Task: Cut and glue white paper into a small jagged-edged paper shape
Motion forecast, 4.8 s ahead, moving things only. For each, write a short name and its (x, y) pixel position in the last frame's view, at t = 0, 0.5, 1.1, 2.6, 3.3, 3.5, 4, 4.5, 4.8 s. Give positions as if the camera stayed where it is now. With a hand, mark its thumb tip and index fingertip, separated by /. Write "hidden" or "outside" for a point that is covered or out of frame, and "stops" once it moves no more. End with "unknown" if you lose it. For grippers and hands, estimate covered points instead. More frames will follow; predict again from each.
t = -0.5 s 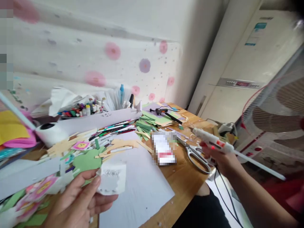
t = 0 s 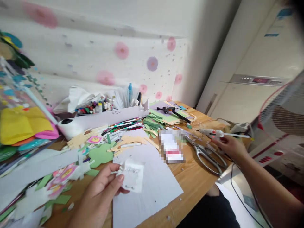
small folded white paper: (132, 177) (135, 186) (137, 191) (132, 227) (133, 225) (132, 224) (133, 221) (129, 212) (131, 217)
left hand: (126, 172)/(123, 170) (127, 180)/(128, 179) (129, 183)/(131, 181) (129, 197)/(136, 195) (131, 196)/(135, 194) (132, 195)/(137, 194) (134, 194)/(142, 192) (127, 182)/(128, 197) (129, 183)/(130, 196)

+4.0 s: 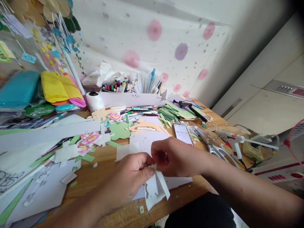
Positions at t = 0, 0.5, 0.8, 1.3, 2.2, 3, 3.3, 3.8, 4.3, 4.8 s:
small folded white paper: (156, 188) (154, 180) (156, 184) (155, 183) (154, 182) (154, 181) (154, 182) (151, 183) (152, 182) (152, 180)
left hand: (158, 168)/(163, 168) (152, 156)/(150, 169) (155, 157)/(153, 168) (153, 155)/(153, 166) (152, 156)/(151, 166) (153, 153)/(152, 166) (153, 155)/(152, 166) (151, 156)/(150, 166) (153, 156)/(151, 168) (153, 154)/(151, 166)
right hand: (162, 168)/(160, 167) (162, 163)/(161, 164) (162, 163)/(160, 166) (159, 161)/(157, 164) (157, 163)/(158, 174) (161, 168)/(160, 170) (160, 170)/(158, 172) (160, 169)/(159, 175) (155, 165)/(158, 170) (160, 173)/(159, 175)

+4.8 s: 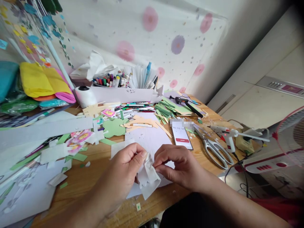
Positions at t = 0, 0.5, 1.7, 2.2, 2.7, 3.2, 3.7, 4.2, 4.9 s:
small folded white paper: (148, 177) (154, 167) (158, 173) (157, 177) (155, 177) (153, 173) (153, 170) (155, 175) (151, 173)
left hand: (149, 150)/(147, 163) (149, 148)/(149, 148) (158, 165)/(157, 167) (160, 165)/(158, 172) (155, 162)/(151, 173) (151, 159)/(154, 160) (155, 162)/(153, 160) (161, 169)/(156, 173) (156, 163)/(154, 164)
right hand: (157, 170)/(155, 172) (160, 160)/(158, 162) (162, 166)/(158, 168) (161, 169)/(165, 177) (166, 156)/(168, 160) (162, 165)/(158, 166) (164, 165)/(159, 167) (166, 167)/(162, 172) (161, 169)/(159, 172)

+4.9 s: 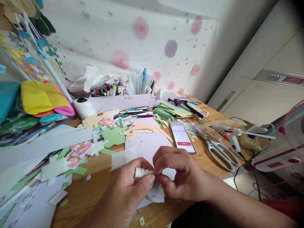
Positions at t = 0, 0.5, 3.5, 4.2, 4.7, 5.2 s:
small folded white paper: (151, 184) (149, 175) (139, 162) (137, 165) (136, 163) (145, 179)
white hot glue gun: hidden hidden (204, 182) (194, 183) (200, 181) (186, 160)
left hand: (156, 173)/(154, 174) (154, 169)/(148, 172) (137, 163)/(130, 177) (135, 164)/(130, 180) (139, 164)/(134, 174) (149, 171)/(146, 174)
right hand: (161, 179)/(159, 184) (158, 170)/(158, 167) (181, 183)/(179, 179) (181, 178)/(185, 186) (182, 175)/(182, 178) (157, 174)/(157, 166)

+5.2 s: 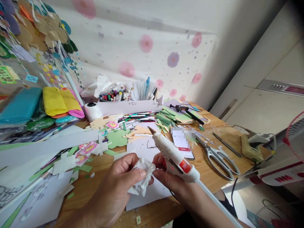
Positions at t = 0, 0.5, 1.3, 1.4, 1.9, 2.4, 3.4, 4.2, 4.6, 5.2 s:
small folded white paper: (143, 176) (144, 174) (145, 173) (145, 173) (145, 178) hidden hidden (148, 183) stops
white hot glue gun: (175, 158) (175, 158) (173, 163) (172, 167) (196, 148) (211, 153) (229, 179) (223, 134) (233, 140) (233, 140)
left hand: (147, 170)/(144, 172) (149, 173)/(140, 182) (146, 175)/(147, 181) (147, 175)/(147, 181) (148, 178)/(147, 181) unknown
right hand: (154, 173)/(155, 167) (153, 172)/(157, 171) (153, 173)/(157, 166) (153, 173)/(157, 166) (178, 155)/(178, 150) (203, 161)/(200, 155) (253, 206)/(225, 194) (226, 134)/(223, 134) (242, 170)/(238, 169) outside

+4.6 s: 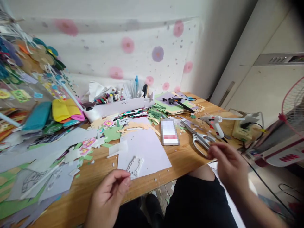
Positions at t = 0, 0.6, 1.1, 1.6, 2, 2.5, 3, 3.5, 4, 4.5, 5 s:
left hand: (129, 177)/(129, 178) (133, 197)/(132, 202) (120, 218)/(126, 224) (119, 197)/(122, 206) (133, 213)/(140, 220) (128, 202)/(133, 217) (136, 212)/(139, 226) (131, 205)/(138, 211) (130, 214)/outside unknown
right hand: (210, 149)/(209, 148) (133, 196)/(141, 207) (125, 213)/(134, 225) (135, 220)/outside (140, 215)/outside (139, 223)/outside (141, 211)/outside (140, 207)/outside (138, 208)/outside (148, 209)/(151, 197) (148, 218)/(139, 217)

